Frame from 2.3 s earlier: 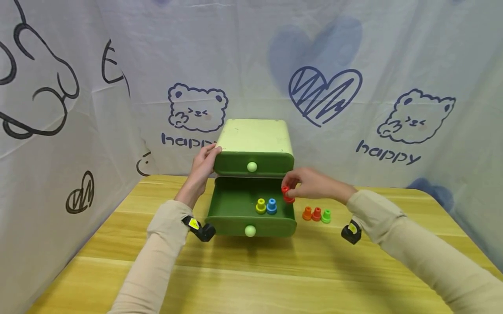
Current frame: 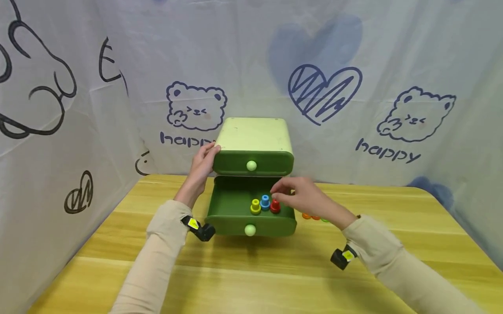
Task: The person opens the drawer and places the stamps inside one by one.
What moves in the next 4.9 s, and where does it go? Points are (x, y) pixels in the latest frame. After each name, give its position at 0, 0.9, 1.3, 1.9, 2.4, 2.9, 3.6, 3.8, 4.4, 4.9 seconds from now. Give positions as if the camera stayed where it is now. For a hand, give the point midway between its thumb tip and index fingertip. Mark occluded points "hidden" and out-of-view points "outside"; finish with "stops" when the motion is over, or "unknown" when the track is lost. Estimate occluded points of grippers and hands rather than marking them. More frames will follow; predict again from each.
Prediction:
green drawer with round knob: (251, 220) (251, 219) (249, 214) (251, 196) (252, 187) stops
right hand: (270, 194) (251, 231) (247, 226) (248, 204) (249, 194) (249, 191) (250, 191) (252, 198) (249, 213) (249, 215)

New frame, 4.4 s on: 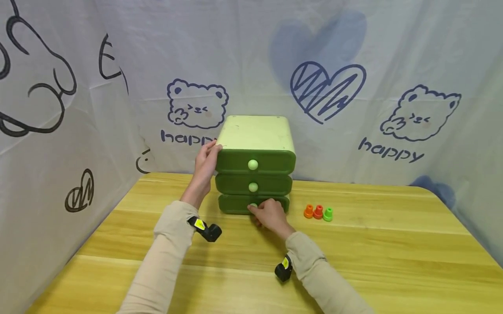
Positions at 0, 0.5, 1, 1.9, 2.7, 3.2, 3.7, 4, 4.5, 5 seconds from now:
green drawer with round knob: (252, 205) (252, 207) (253, 210) (252, 220) (250, 232) (251, 235) stops
right hand: (250, 212) (250, 214) (251, 218) (249, 230) (246, 245) (247, 251) (255, 247) (278, 225) (320, 199) (322, 205)

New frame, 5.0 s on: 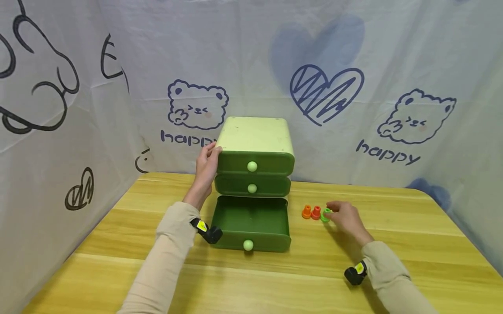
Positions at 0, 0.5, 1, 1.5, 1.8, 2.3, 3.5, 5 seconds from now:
green stamp: (326, 215) (327, 213) (328, 208) (316, 207) (309, 207) (297, 207) (263, 218) (252, 223)
right hand: (320, 206) (321, 208) (321, 202) (309, 200) (302, 201) (291, 202) (259, 216) (250, 215)

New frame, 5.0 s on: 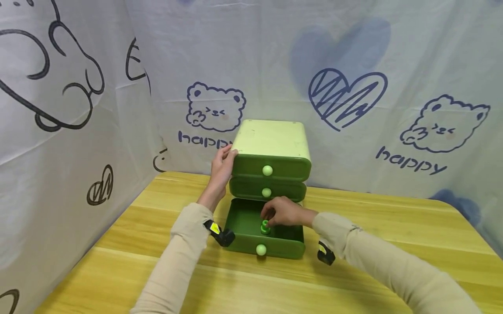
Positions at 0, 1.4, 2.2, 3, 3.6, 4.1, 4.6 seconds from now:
red stamp: (332, 222) (332, 222) (332, 220) (337, 213) (326, 210) (314, 213) (304, 214)
right hand: (263, 219) (332, 208) (326, 214) (330, 208) (319, 205) (309, 208) (299, 207)

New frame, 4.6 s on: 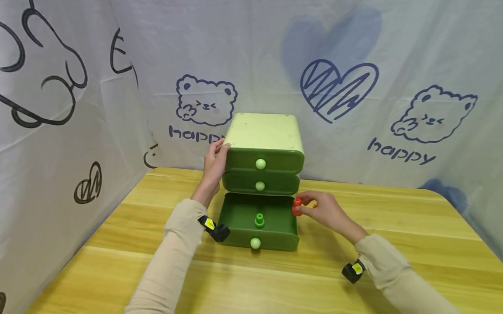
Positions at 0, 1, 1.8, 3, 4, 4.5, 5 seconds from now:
red stamp: (297, 207) (279, 214) (271, 219) stops
right hand: (293, 200) (274, 211) (269, 215) (270, 212) (310, 194) (311, 200) (309, 201)

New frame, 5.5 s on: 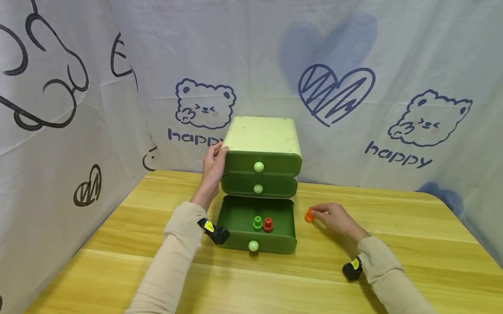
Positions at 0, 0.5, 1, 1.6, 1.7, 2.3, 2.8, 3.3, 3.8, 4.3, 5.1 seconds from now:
orange stamp: (310, 215) (313, 214) (312, 213) (305, 212) (305, 212) (297, 214) (288, 215) (283, 219) (276, 224) stops
right hand: (306, 207) (308, 206) (306, 204) (300, 204) (299, 204) (292, 205) (282, 206) (277, 210) (271, 216) stops

